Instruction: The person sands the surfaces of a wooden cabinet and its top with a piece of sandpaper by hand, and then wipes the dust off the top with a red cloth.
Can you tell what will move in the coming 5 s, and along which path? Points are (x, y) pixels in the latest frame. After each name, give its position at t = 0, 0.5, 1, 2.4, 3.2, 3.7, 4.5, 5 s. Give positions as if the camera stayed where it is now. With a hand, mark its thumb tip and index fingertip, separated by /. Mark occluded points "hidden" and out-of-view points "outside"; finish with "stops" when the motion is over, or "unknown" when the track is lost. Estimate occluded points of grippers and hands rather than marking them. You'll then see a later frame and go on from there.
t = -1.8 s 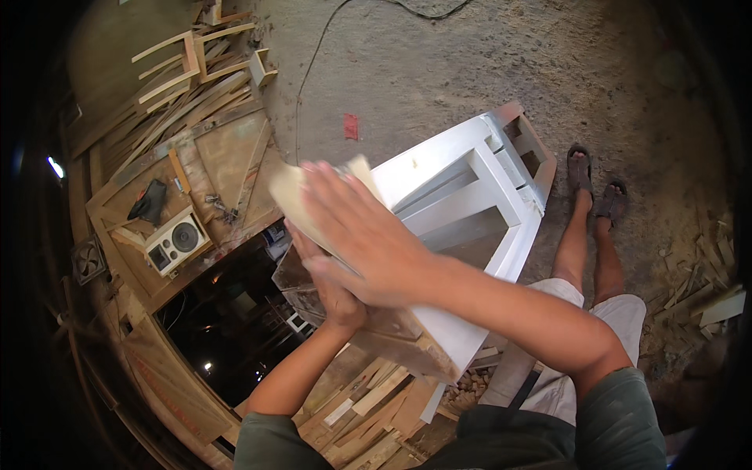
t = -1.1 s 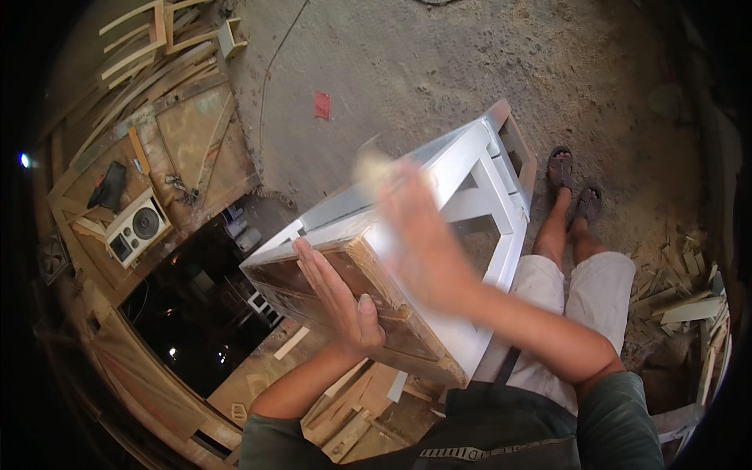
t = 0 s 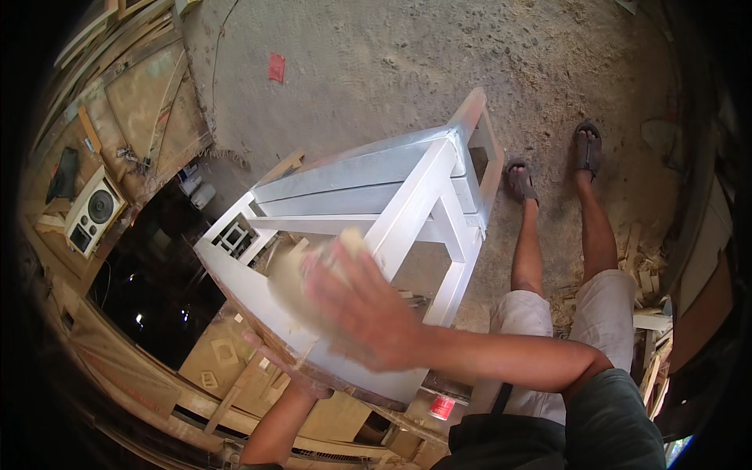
piece of beige sandpaper: (313, 273) (337, 284) (259, 304) (395, 203) (374, 278) (454, 151) (414, 182) (431, 212)
left hand: (313, 358)/(259, 317) (277, 338)/(327, 308) (291, 347)/(259, 313) (268, 349)/(257, 318) (281, 355)/(265, 330) (274, 355)/(260, 328) (284, 350)/(266, 323) (286, 333)/(301, 341)
right hand: (333, 329)/(304, 282) (382, 318)/(343, 289) (253, 351)/(264, 302) (402, 278)/(391, 232) (394, 333)/(368, 283) (458, 185)/(459, 162) (413, 187)/(430, 203) (460, 238)/(436, 251)

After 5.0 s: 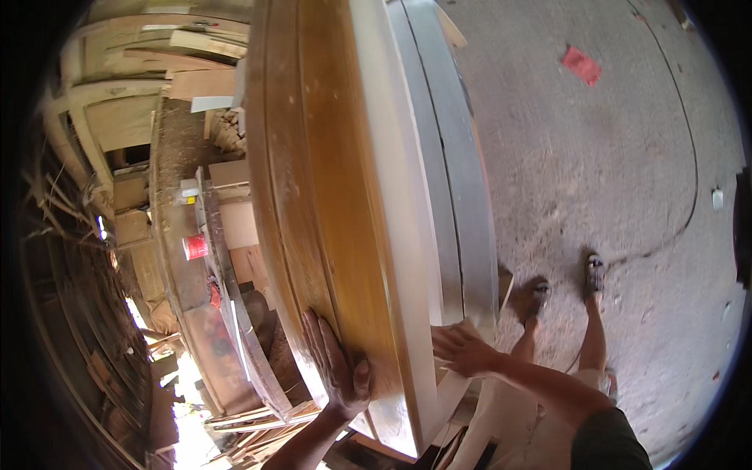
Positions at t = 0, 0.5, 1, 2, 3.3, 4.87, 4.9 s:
piece of beige sandpaper: (452, 337) (491, 213) outside outside hidden hidden hidden
left hand: (365, 366)/(321, 322) (331, 329)/(302, 328) (332, 309)/(294, 304) (301, 107)/(267, 128) outside (366, 439)/(364, 426) (365, 430)/(364, 418)
right hand: (442, 369)/(427, 348) (472, 255)/(485, 199) outside outside outside (340, 377)/(338, 361) (337, 371)/(334, 355)

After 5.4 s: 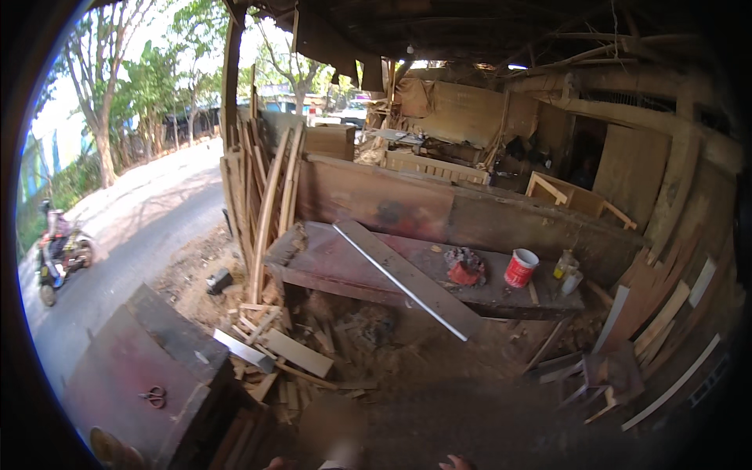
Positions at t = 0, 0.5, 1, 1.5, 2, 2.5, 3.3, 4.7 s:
red and grey cloth: (465, 267) (465, 267) (462, 276) (522, 251) (590, 380) (615, 386) (611, 371) (647, 361)
left hand: (294, 461)/(291, 459) (429, 322)/(423, 312) (465, 275)/(455, 275) (563, 231)/(561, 241) (589, 397)/(605, 394) (598, 413)/(602, 417) (629, 363)/(630, 366) (662, 341)/(661, 344)
right hand: (437, 464)/(447, 456) (487, 404)/(495, 407) (525, 363)/(531, 369) (579, 369)/(575, 376) (618, 383)/(606, 379) (637, 362)/(626, 363) (626, 370)/(624, 372) (661, 351)/(673, 338)

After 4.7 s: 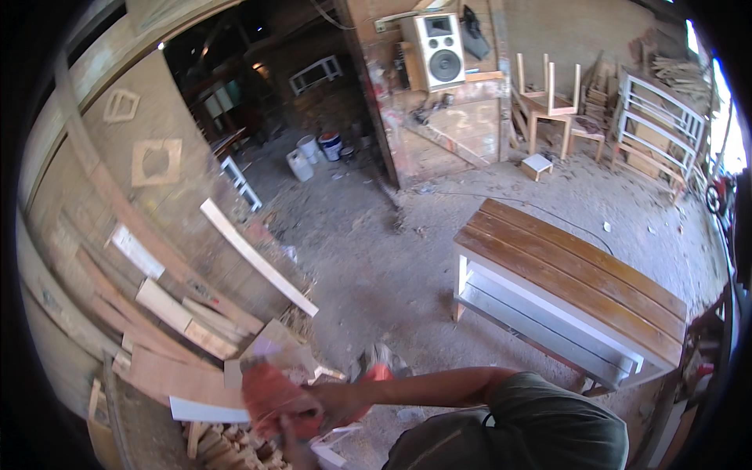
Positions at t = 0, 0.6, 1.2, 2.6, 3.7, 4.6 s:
red and grey cloth: (294, 397) (618, 307) (684, 353) (490, 261) (598, 267) (657, 332)
left hand: (272, 410)/(265, 395) (285, 377)/(274, 367) (347, 338)/(348, 344) (400, 230)/(397, 234) (411, 158)/(410, 147) (513, 210)/(511, 193)
right hand: (329, 444)/(274, 409) (619, 312)/(628, 310) (640, 343)/(640, 340) (530, 289)/(527, 290) (606, 301)/(606, 299) (639, 367)/(647, 368)

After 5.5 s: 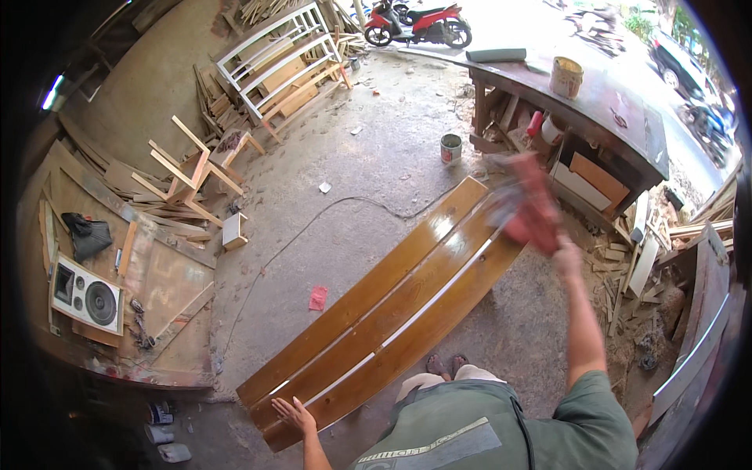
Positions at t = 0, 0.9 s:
red and grey cloth: (526, 202) (539, 175)
left hand: (295, 398)/(276, 397) (342, 312)/(318, 317)
right hand: (559, 247)/(557, 239) (564, 209)/(560, 204)

